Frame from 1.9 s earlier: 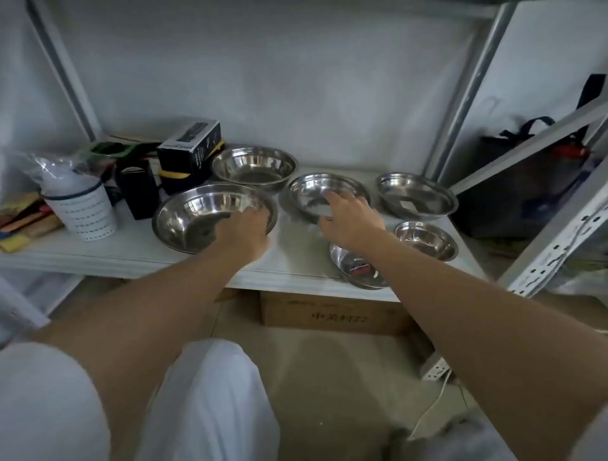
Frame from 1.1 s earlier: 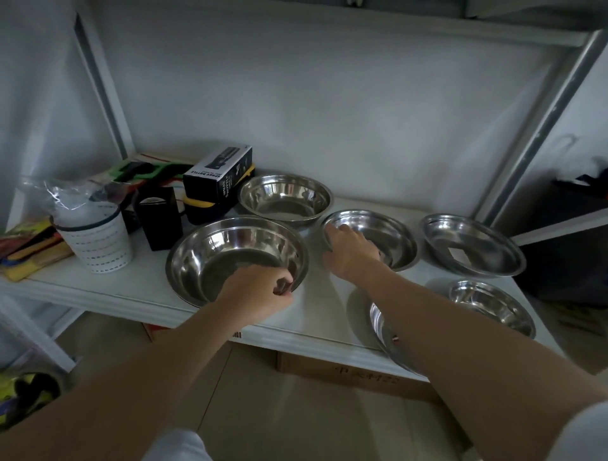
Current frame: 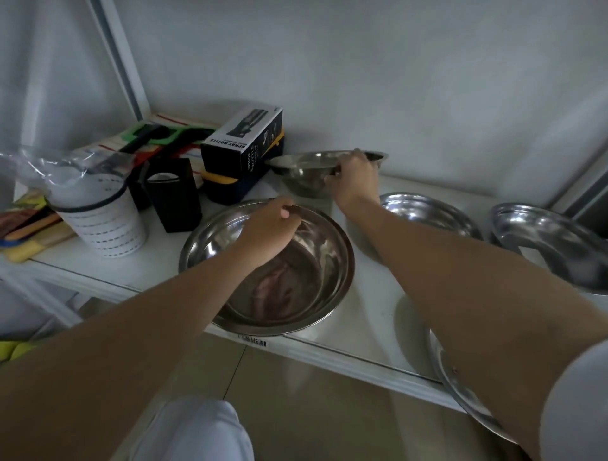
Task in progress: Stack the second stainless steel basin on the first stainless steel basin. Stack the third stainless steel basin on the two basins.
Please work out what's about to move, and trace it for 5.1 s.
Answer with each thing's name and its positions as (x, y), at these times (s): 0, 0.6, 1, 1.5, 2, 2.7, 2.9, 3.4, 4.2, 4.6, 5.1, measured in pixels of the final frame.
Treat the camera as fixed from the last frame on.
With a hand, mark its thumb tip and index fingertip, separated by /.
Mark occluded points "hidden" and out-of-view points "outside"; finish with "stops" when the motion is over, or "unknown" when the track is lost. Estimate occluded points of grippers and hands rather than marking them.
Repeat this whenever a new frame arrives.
large deep steel basin: (323, 171) (265, 181) (266, 232) (268, 259) (264, 250) stops
shallow steel basin with white label: (556, 245) (556, 245) (556, 245) (556, 245) (556, 245) (565, 246) (567, 228) (446, 173) (434, 221) (431, 235) (436, 214)
plain shallow steel basin: (426, 219) (426, 219) (426, 219) (426, 219) (426, 219) (426, 219) (426, 219) (426, 219) (426, 219) (423, 272) (427, 260)
left hand: (295, 213)/(300, 203) (205, 197)/(201, 190) (198, 242)/(187, 220) (190, 276)/(190, 278) (336, 239)/(328, 222) (447, 251)/(447, 247) (439, 240)/(440, 239) (385, 193)/(376, 182) (381, 216)/(367, 218) (374, 230)/(357, 226) (369, 197)/(359, 181)
right hand: (330, 175)/(338, 167) (339, 186)/(325, 177) (339, 240)/(344, 243) (335, 255)/(344, 257) (413, 243)/(414, 236) (541, 270)/(526, 258) (560, 257)/(541, 244) (463, 246)/(448, 232) (490, 243)/(487, 247) (483, 256)/(482, 259) (493, 237)/(484, 234)

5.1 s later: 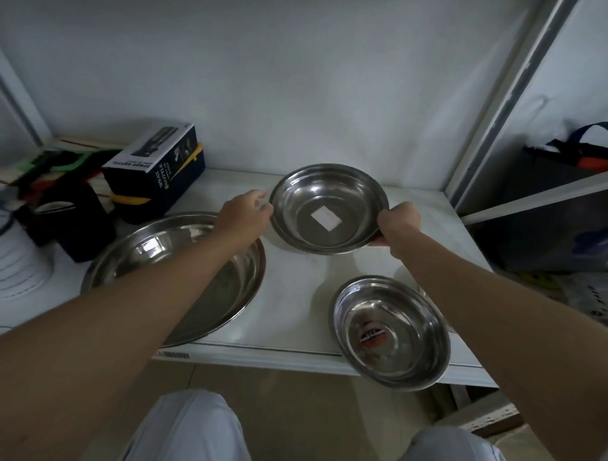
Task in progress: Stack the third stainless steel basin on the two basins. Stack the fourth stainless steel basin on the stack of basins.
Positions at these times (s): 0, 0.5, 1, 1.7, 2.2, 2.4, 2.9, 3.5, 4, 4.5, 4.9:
shallow steel basin with white label: (329, 209) (141, 205) (142, 278) (194, 280) (162, 306) stops
plain shallow steel basin: (329, 250) (156, 256) hidden hidden hidden hidden hidden hidden hidden hidden hidden
steel basin with red sticker: (389, 333) (389, 333) (389, 333) (389, 333) (389, 333) (389, 333) (389, 336) (177, 259) (182, 269) stops
small steel basin: (460, 296) (460, 296) (460, 296) (460, 296) (460, 296) (460, 296) (460, 296) (460, 296) (460, 296) (460, 296) (474, 309)
left hand: (271, 201)/(264, 187) (73, 202)/(85, 184) (89, 273)/(95, 275) (137, 261)/(133, 272) (274, 240)/(277, 229) (352, 265)/(347, 261) (329, 291)/(338, 284) (107, 254)/(119, 254) (126, 282)/(120, 294) (234, 248)/(237, 236) (415, 268)/(406, 256)
right hand: (384, 222)/(378, 221) (252, 197)/(237, 202) (247, 248)/(243, 253) (283, 253)/(283, 241) (342, 255)/(337, 244) (391, 273)/(386, 267) (425, 305)/(415, 291) (244, 243)/(234, 233) (217, 263)/(218, 261) (280, 250)/(281, 233) (488, 285)/(482, 278)

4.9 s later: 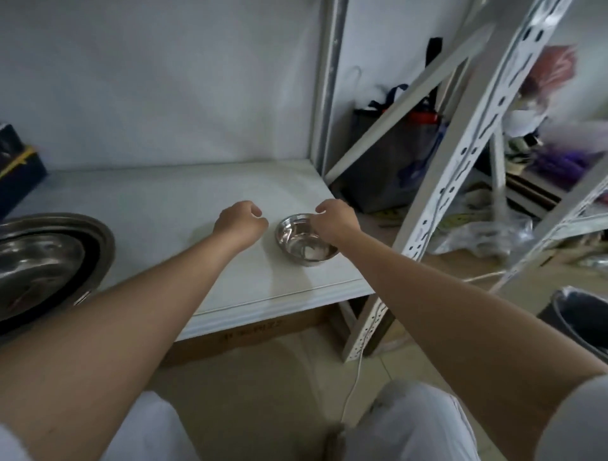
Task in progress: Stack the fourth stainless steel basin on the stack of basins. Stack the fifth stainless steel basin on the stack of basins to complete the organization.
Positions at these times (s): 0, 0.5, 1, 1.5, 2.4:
small steel basin: (307, 239) (306, 236) (157, 204) outside (11, 274)
left hand: (264, 219)/(260, 212) (276, 234)/(282, 223) (113, 203)/(120, 189) outside outside
right hand: (318, 218)/(319, 216) (334, 232)/(334, 228) (203, 195)/(202, 190) (52, 233)/(58, 232) (54, 262)/(63, 261)

